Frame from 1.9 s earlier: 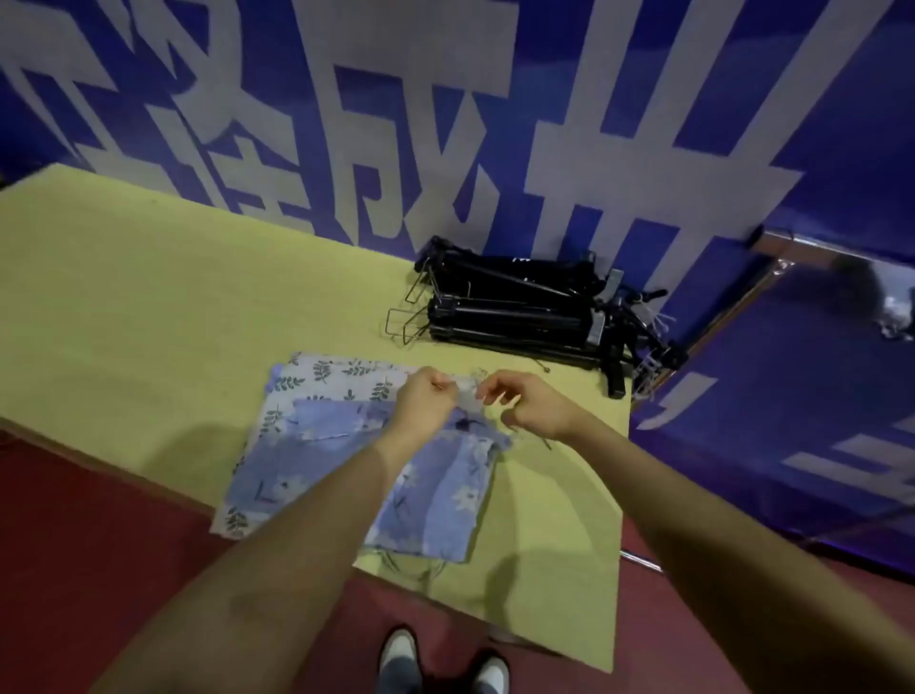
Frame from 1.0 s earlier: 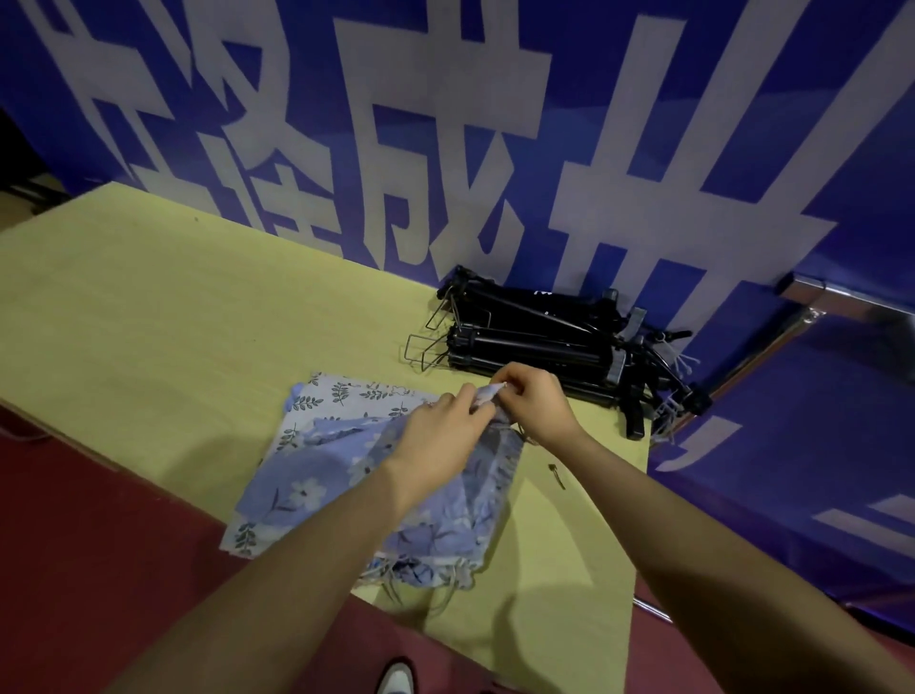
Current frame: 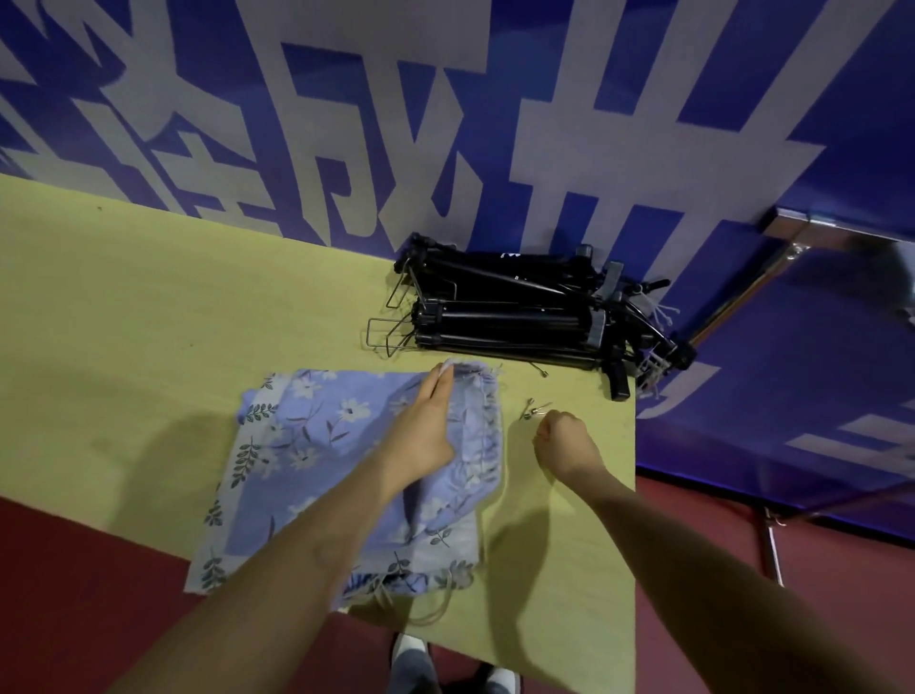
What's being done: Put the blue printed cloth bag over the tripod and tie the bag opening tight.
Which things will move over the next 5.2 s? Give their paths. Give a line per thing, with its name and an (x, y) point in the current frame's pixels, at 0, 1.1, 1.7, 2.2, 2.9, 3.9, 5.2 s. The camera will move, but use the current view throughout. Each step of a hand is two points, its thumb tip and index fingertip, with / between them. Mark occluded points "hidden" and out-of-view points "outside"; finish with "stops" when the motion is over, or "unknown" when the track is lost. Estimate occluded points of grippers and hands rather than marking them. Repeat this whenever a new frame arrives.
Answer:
blue floral drawstring bag: (365, 455) (400, 410) (390, 410) (393, 418) (373, 454) (389, 455) (381, 421)
black tripod-like pump: (518, 278) (512, 278) (504, 274) (523, 263) (565, 350) (548, 308) (417, 233)
left hand: (441, 443)/(447, 360) (403, 313)/(414, 295) (406, 315)/(412, 283) (411, 326)/(414, 285) (426, 390)/(408, 303) (468, 382)/(462, 312) (401, 325)/(380, 304)
right hand: (545, 435)/(544, 434) (502, 287)/(509, 254) (492, 280)/(496, 257) (503, 271)/(503, 225) (545, 362)/(528, 314) (495, 327)/(488, 323) (440, 277)/(422, 265)

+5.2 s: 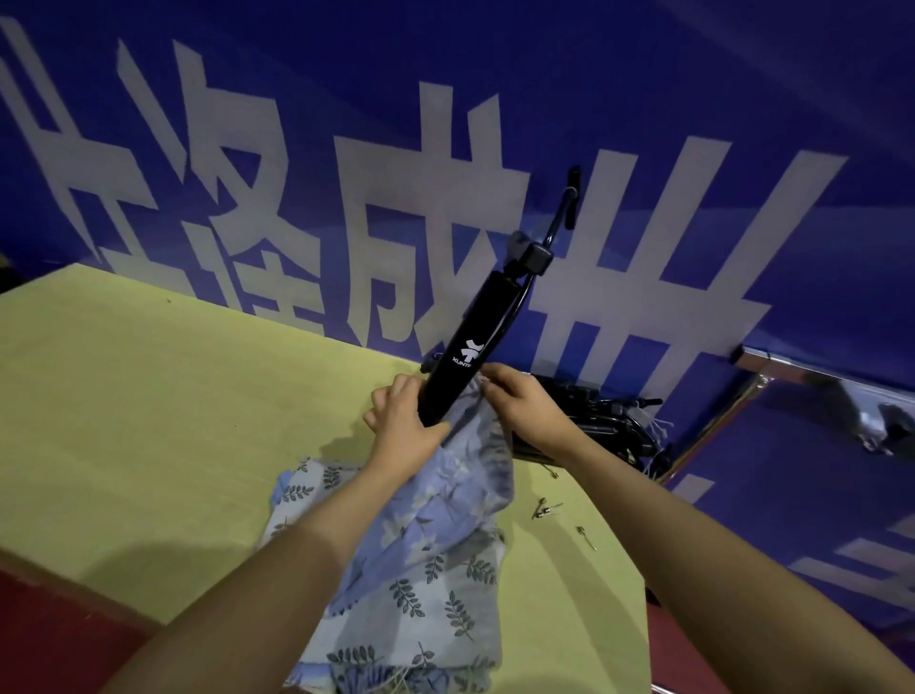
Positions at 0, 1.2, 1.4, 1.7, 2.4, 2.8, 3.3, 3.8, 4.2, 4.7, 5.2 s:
blue floral drawstring bag: (429, 501) (419, 485) (426, 483) (430, 476) (443, 478) (439, 456) (432, 461) (432, 466) (419, 473) (481, 465) (703, 581)
black tripod-like pump: (469, 348) (457, 398) (456, 397) (459, 386) (472, 391) (485, 367) (479, 367) (474, 358) (442, 372) (519, 394) outside
left hand: (445, 419)/(431, 400) (424, 387)/(468, 326) (419, 382)/(465, 330) (455, 373)/(470, 330) (463, 349)/(475, 333) (476, 333)/(488, 315) (522, 330)/(474, 329) (518, 345)/(472, 319) (474, 345)/(445, 320) (558, 316)/(489, 288) (901, 391)/(784, 343)
right hand: (483, 382)/(467, 371) (451, 414)/(456, 395) (478, 408)/(465, 388) (505, 373)/(500, 376) (545, 374)/(535, 366) (532, 285)/(540, 326) (508, 228)/(535, 277) (504, 217)/(532, 266) (506, 202)/(525, 275) (601, 141)/(635, 227) outside

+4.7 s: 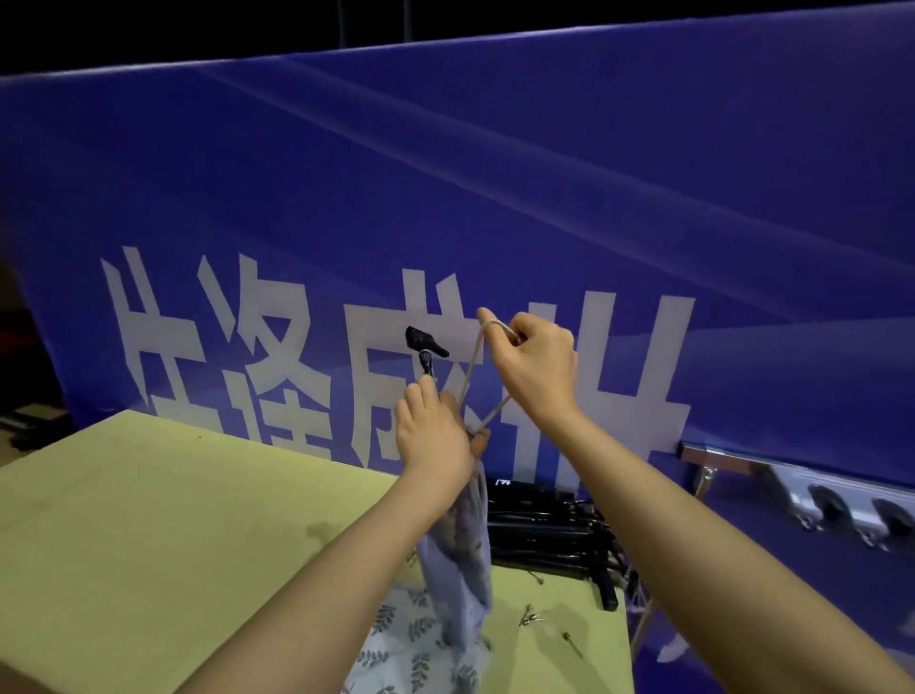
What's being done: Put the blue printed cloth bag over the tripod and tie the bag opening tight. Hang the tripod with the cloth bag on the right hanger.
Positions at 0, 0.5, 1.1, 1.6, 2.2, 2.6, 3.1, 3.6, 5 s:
blue floral drawstring bag: (457, 558) (678, 669) outside outside (754, 655) (761, 653) (735, 638) stops
black tripod-like pump: (446, 465) (648, 551) (736, 674) (759, 676) (736, 628) (744, 633) (749, 624) (754, 615) (754, 615)
white leaf-print drawstring bag: (400, 644) (400, 644) (400, 644) (400, 644) (400, 644) (400, 644) (400, 644) (400, 644) (388, 570)
left hand: (489, 418)/(442, 402) (696, 448)/(625, 422) (798, 554)/(807, 585) (813, 565)/(829, 571) (778, 530)/(794, 538) (783, 544)/(786, 547) (682, 565)/(687, 571) (478, 603)/(489, 604) (470, 570)/(488, 504)
right hand: (485, 312)/(512, 357) (706, 369)/(760, 418) (835, 539)/(834, 540) (856, 560)/(858, 564) (830, 539)/(831, 550) (823, 539)/(828, 558) (743, 563)/(737, 570) (544, 597)/(528, 595) (532, 584)/(528, 570)

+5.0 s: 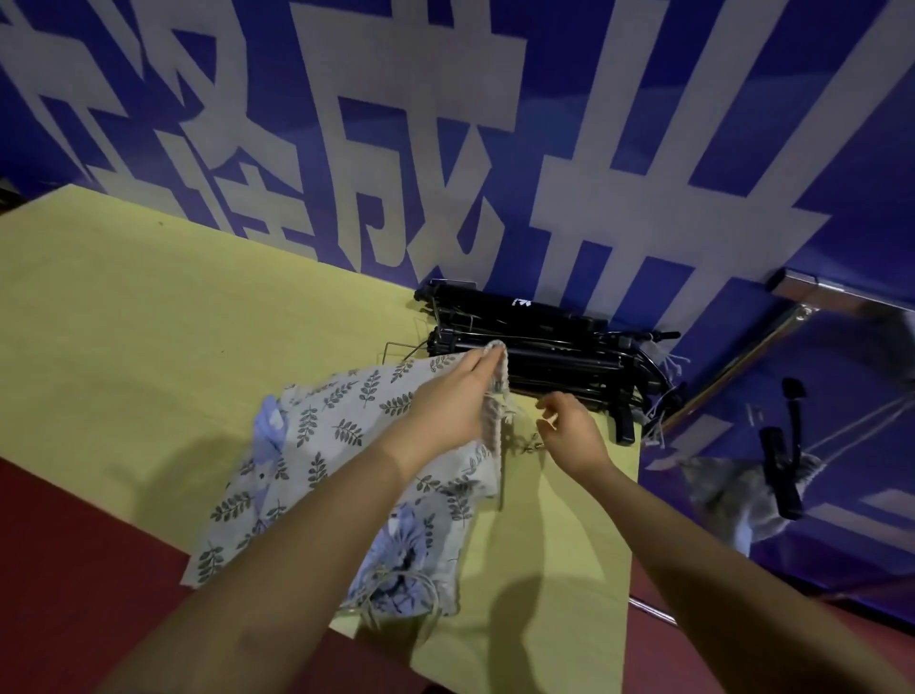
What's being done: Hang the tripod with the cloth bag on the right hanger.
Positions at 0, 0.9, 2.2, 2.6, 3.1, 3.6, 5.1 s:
white leaf-print drawstring bag: (343, 436) (344, 451) (340, 456) (338, 455) (342, 443) (347, 441) (403, 460)
black tripod-like pump: (532, 358) (532, 358) (528, 354) (532, 354) (545, 338) (560, 360) (556, 367)
left hand: (469, 411)/(499, 336) (444, 437)/(465, 359) (457, 356)/(455, 344) (445, 365)/(445, 350) (447, 364)/(451, 337) (454, 368)/(450, 343) (433, 410)/(445, 310)
right hand: (541, 421)/(538, 405) (483, 417)/(486, 416) (490, 352)/(493, 327) (506, 348)/(500, 322) (506, 338)/(512, 306) (523, 362)/(522, 322) (520, 406)/(493, 379)

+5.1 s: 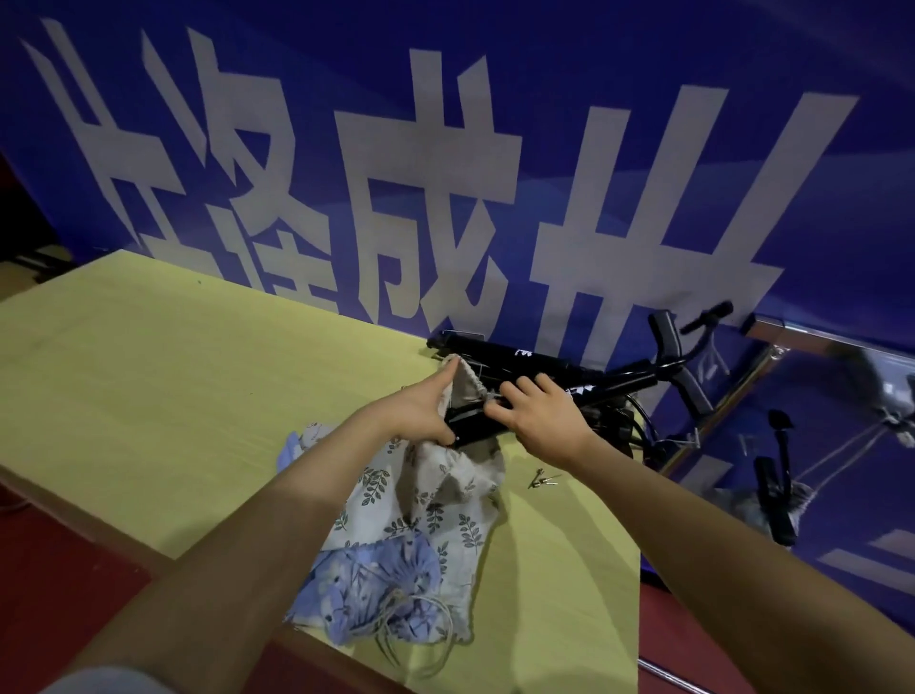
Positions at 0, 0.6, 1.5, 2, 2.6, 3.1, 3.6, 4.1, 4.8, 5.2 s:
white leaf-print drawstring bag: (415, 501) (423, 483) (424, 488) (432, 483) (423, 483) (425, 480) (424, 461) (435, 462) (495, 428) (600, 420)
black tripod-like pump: (558, 401) (534, 328) (490, 307) (490, 334) (458, 365) (465, 361) (463, 338) (469, 353) (506, 317) (559, 330)
left hand: (448, 436)/(458, 349) (478, 391)/(458, 363) (467, 384)/(443, 369) (457, 414)/(452, 343) (443, 367)/(443, 282) (445, 372)/(472, 299) (436, 324)/(474, 250) (465, 327)/(500, 290) (573, 274)/(505, 276) (645, 236)/(607, 251)
right hand: (526, 436)/(501, 410) (508, 384)/(509, 363) (507, 358)/(504, 343) (471, 331)/(485, 315) (452, 398)/(471, 367) (512, 328)/(488, 282) (506, 301)/(471, 265) (508, 203)/(517, 231) (554, 88)/(535, 170) (619, 47)/(632, 128)

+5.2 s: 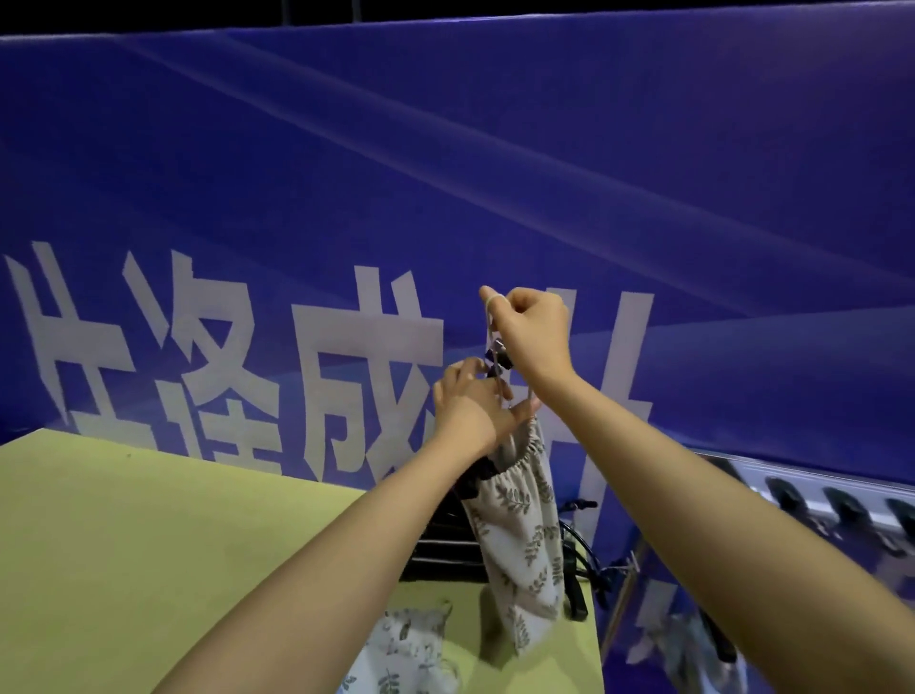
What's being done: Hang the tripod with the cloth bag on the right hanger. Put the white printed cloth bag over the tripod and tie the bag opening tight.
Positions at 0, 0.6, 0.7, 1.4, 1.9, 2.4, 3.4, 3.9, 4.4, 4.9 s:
white leaf-print drawstring bag: (518, 544) (554, 557) (560, 563) outside outside outside (769, 689) stops
black tripod-like pump: (479, 472) (546, 520) (556, 523) (766, 627) outside outside (805, 649) stops
left hand: (534, 394)/(511, 405) (558, 435)/(546, 447) (571, 438)/(556, 449) (816, 491)/(764, 463) (912, 607)/(911, 631) (876, 592)/(898, 606) (790, 557)/(790, 557) (666, 566)/(679, 570) (467, 618)/(472, 619) outside
right hand: (490, 287)/(506, 330) (578, 308)/(595, 354) (593, 310)/(616, 353) (798, 419)/(848, 458) outside (912, 572)/outside (836, 561)/(835, 572) (712, 564)/(714, 581) (523, 619)/(521, 631) outside

